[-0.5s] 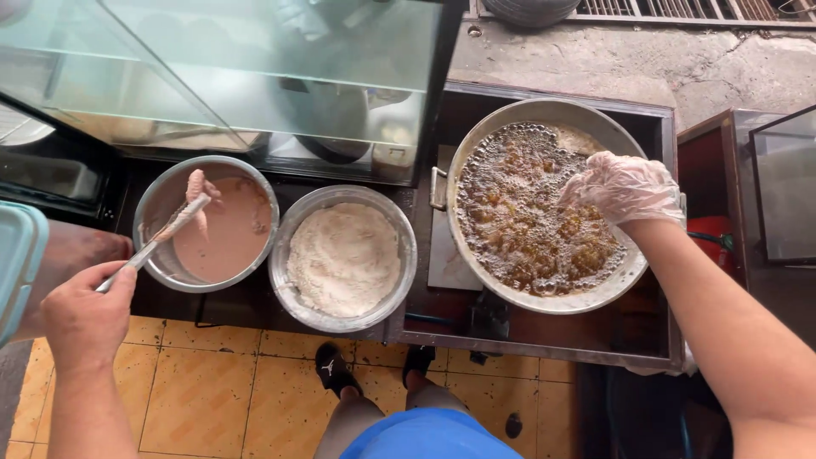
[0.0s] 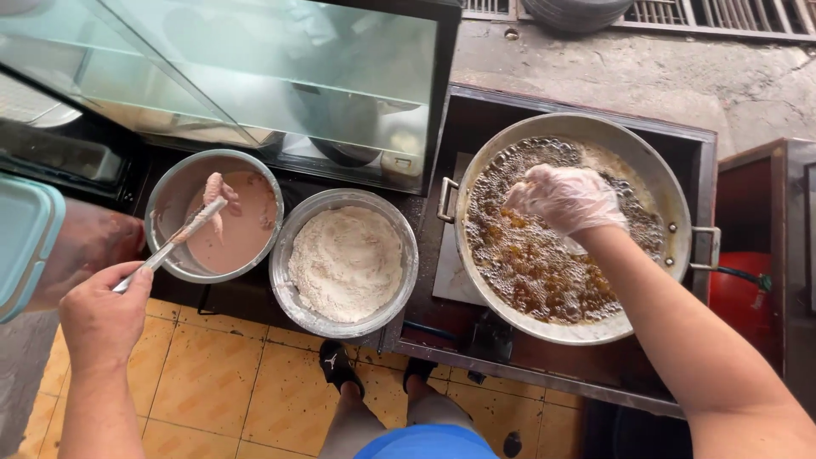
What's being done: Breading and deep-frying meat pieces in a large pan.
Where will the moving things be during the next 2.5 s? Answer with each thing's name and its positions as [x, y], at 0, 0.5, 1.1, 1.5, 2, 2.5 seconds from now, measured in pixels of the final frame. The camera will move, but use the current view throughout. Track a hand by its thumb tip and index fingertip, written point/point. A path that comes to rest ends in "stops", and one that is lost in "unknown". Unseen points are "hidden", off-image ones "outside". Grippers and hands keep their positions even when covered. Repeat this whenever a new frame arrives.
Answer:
metal tongs: [172, 244] [170, 253] [145, 251] [140, 254] [129, 257] [301, 280]
batter-coated raw meat piece: [216, 198] [211, 207] [185, 215] [178, 229] [177, 225] [329, 263]
left hand: [144, 269]/[138, 269] [142, 280]/[140, 275] [115, 270]/[115, 261] [113, 271]/[115, 263] [96, 276]/[97, 269] [272, 286]/[267, 296]
right hand: [516, 196]/[528, 183] [495, 178]/[504, 162] [414, 224]/[425, 205] [341, 262]/[353, 245] [358, 265]/[369, 250] [388, 254]/[393, 240]

